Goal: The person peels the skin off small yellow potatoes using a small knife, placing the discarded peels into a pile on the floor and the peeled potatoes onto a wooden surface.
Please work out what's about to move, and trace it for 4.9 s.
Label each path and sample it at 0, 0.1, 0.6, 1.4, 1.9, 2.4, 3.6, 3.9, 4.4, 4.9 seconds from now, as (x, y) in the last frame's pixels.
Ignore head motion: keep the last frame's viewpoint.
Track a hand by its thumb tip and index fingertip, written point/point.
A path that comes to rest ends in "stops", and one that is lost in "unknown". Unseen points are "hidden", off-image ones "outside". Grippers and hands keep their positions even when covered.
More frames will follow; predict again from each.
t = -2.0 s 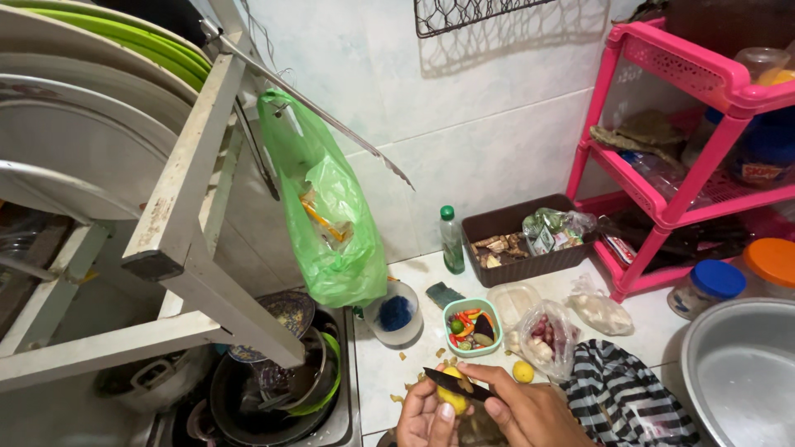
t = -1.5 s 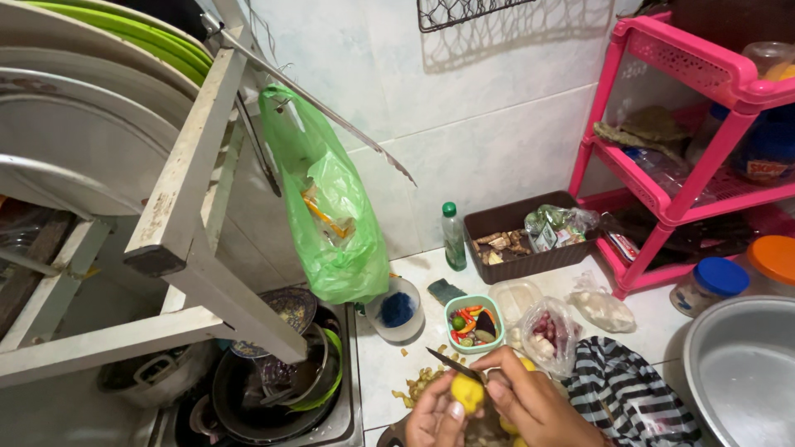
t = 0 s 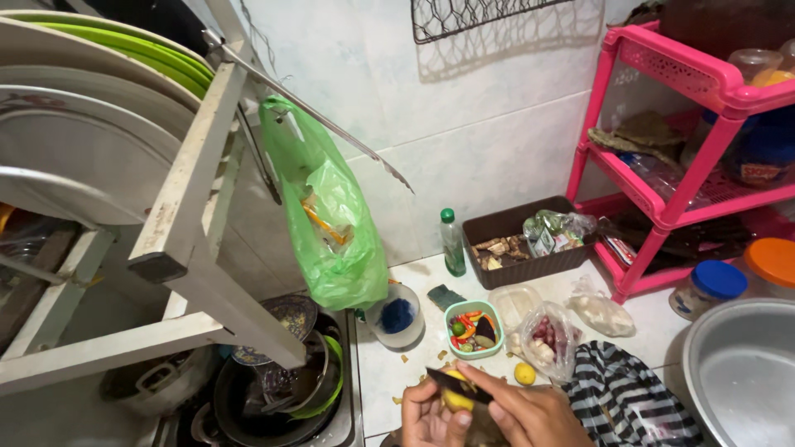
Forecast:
small dark-bladed knife: (457, 385) (459, 388) (455, 383) (450, 397) (443, 368) (445, 385) (456, 380) (453, 374) (447, 360) (453, 349)
small yellow potato: (456, 390) (455, 391) (436, 384) (443, 401) (441, 385) (439, 384) (455, 388) (460, 395) (434, 386) (418, 376)
left hand: (465, 411)/(439, 385) (463, 412)/(436, 386) (446, 400)/(424, 365) (470, 420)/(424, 395) (449, 397)/(426, 369) (451, 398)/(427, 371) (446, 396)/(445, 368) (453, 399)/(449, 379) (425, 395)/(425, 373) (417, 387)/(405, 364)
right hand: (491, 403)/(472, 365) (493, 409)/(472, 366) (492, 404)/(471, 364) (483, 415)/(468, 383) (476, 387)/(465, 368) (482, 404)/(462, 364) (490, 393)/(473, 361) (492, 390)/(472, 362) (483, 379)/(458, 356) (485, 377)/(470, 328)

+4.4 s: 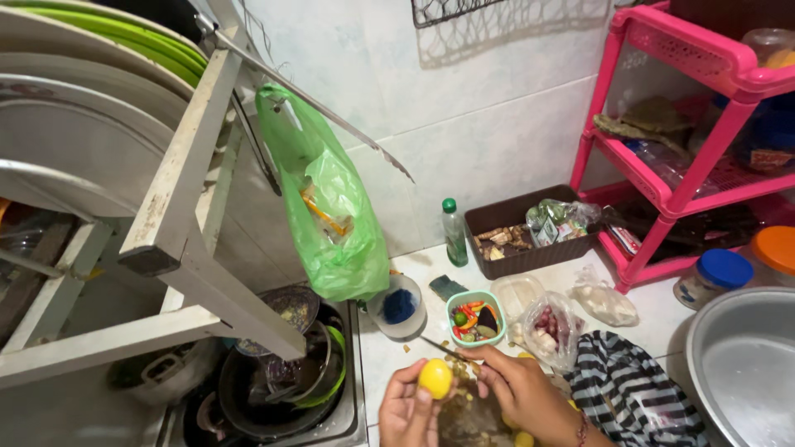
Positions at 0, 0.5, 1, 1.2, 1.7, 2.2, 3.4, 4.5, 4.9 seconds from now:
small dark-bladed knife: (448, 351) (455, 340) (439, 384) (439, 372) (446, 376) (444, 375) (454, 372) (471, 351) (449, 343)
small yellow potato: (435, 377) (419, 367) (426, 377) (433, 379) (435, 368) (436, 369) (458, 382) (469, 381) (420, 369)
left hand: (426, 386)/(426, 364) (418, 378)/(407, 355) (437, 398)/(409, 376) (447, 400)/(418, 379) (443, 382)/(424, 351) (444, 384)/(424, 358) (456, 391)/(442, 360) (464, 391)/(457, 362) (417, 378)/(409, 352)
right hand: (485, 371)/(460, 347) (487, 369)/(472, 319) (477, 407)/(453, 360) (473, 395)/(456, 364) (482, 397)/(460, 352) (482, 394)/(463, 356) (488, 389)/(473, 359) (487, 365)/(477, 356) (477, 368)/(463, 325)

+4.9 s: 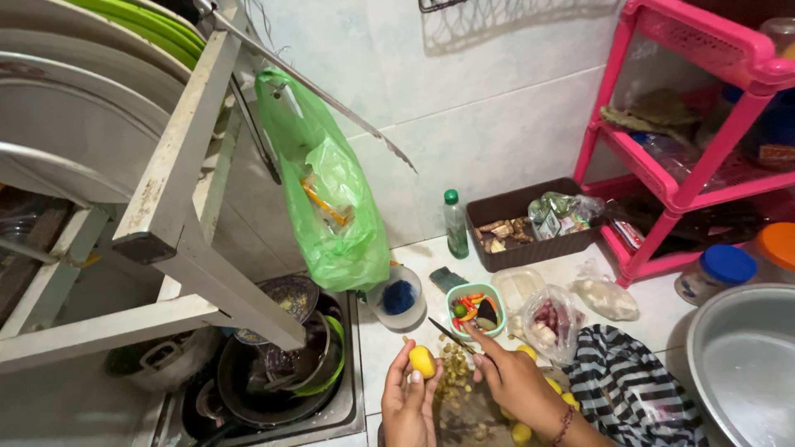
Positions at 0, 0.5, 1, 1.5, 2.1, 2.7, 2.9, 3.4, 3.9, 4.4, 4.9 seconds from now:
small dark-bladed knife: (451, 335) (449, 332) (449, 381) (453, 365) (455, 385) (455, 382) (458, 363) (460, 380) (453, 374) (454, 378) (453, 372)
small yellow potato: (422, 361) (423, 362) (435, 363) (450, 377) (442, 365) (441, 363) (461, 378) (438, 365) stops
left hand: (419, 370)/(411, 344) (422, 372)/(413, 348) (434, 378)/(425, 352) (448, 379)/(438, 360) (447, 384)/(430, 350) (448, 381)/(428, 350) (463, 385)/(444, 356) (447, 378)/(428, 349) (450, 379)/(431, 348) (445, 374)/(431, 346) (451, 379)/(437, 345)
right hand: (480, 361)/(465, 318) (468, 355)/(457, 330) (479, 403)/(459, 354) (479, 382)/(465, 355) (487, 406)/(470, 359) (486, 404)/(463, 353) (489, 386)/(468, 344) (488, 400)/(469, 358) (488, 399)/(466, 351) (485, 400)/(468, 353) (483, 393)/(466, 351)

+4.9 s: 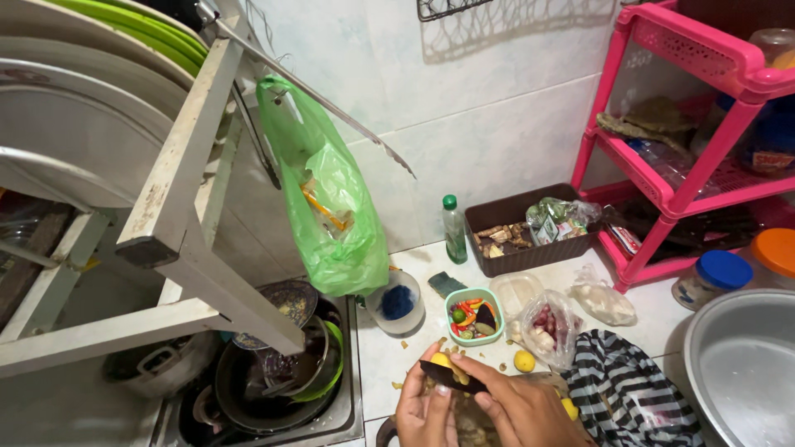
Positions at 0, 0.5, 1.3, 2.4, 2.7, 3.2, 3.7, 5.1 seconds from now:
small dark-bladed knife: (450, 376) (448, 368) (452, 364) (456, 373) (454, 367) (449, 368) (452, 340) (410, 380)
small yellow potato: (441, 366) (456, 378) (456, 377) (449, 374) (445, 374) (443, 379) (408, 371) (401, 381)
left hand: (448, 384)/(435, 349) (464, 389)/(445, 357) (462, 387)/(443, 357) (449, 385)/(440, 357) (444, 383)/(435, 355) (441, 391)/(431, 366) (408, 378)/(406, 355) (389, 389)/(397, 366)
right hand: (480, 397)/(463, 356) (480, 387)/(472, 357) (482, 386)/(463, 343) (493, 396)/(468, 351) (488, 397)/(464, 350) (473, 390)/(449, 354) (486, 371)/(450, 326) (443, 415)/(436, 366)

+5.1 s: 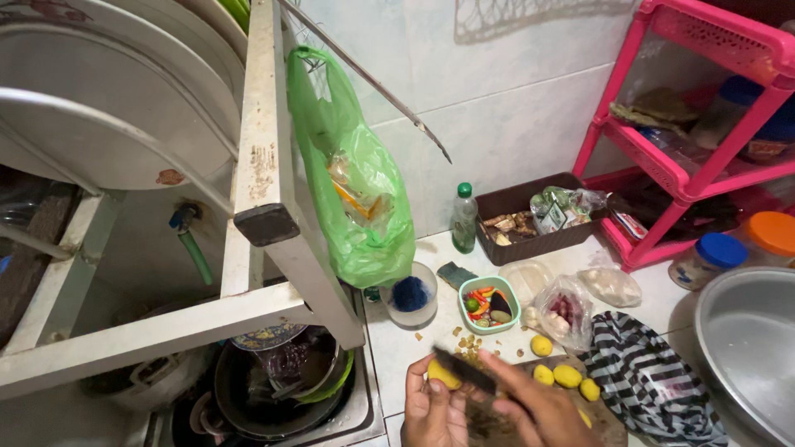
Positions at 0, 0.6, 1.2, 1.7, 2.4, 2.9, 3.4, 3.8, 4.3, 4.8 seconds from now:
small yellow potato: (443, 372) (446, 368) (451, 365) (450, 361) (453, 360) (457, 363) (457, 367) stops
left hand: (435, 380)/(435, 358) (440, 380)/(431, 361) (447, 377)/(435, 360) (443, 374)/(436, 342) (451, 376)/(442, 364) (450, 375)/(445, 353) (448, 372)/(446, 354) stops
right hand: (500, 402)/(489, 353) (487, 406)/(473, 364) (491, 400)/(477, 362) (495, 399)/(475, 353) (495, 389)/(477, 356) (496, 396)/(477, 355) (492, 390)/(472, 349) (495, 394)/(471, 351) (488, 393)/(472, 355) (493, 387)/(472, 351)

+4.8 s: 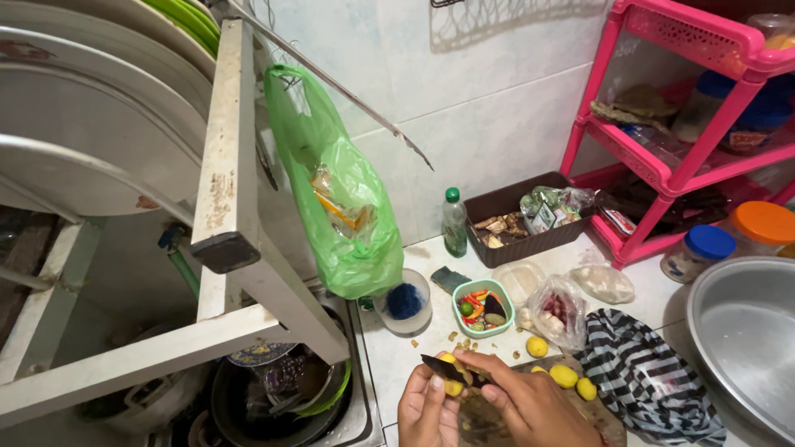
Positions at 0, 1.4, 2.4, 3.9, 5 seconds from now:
left hand: (437, 379)/(442, 361) (445, 376)/(436, 350) (450, 382)/(436, 356) (432, 378)/(429, 361) (455, 379)/(445, 354)
right hand: (486, 388)/(464, 353) (482, 392)/(462, 354) (494, 398)/(472, 361) (472, 398)/(457, 356) (481, 383)/(466, 352)

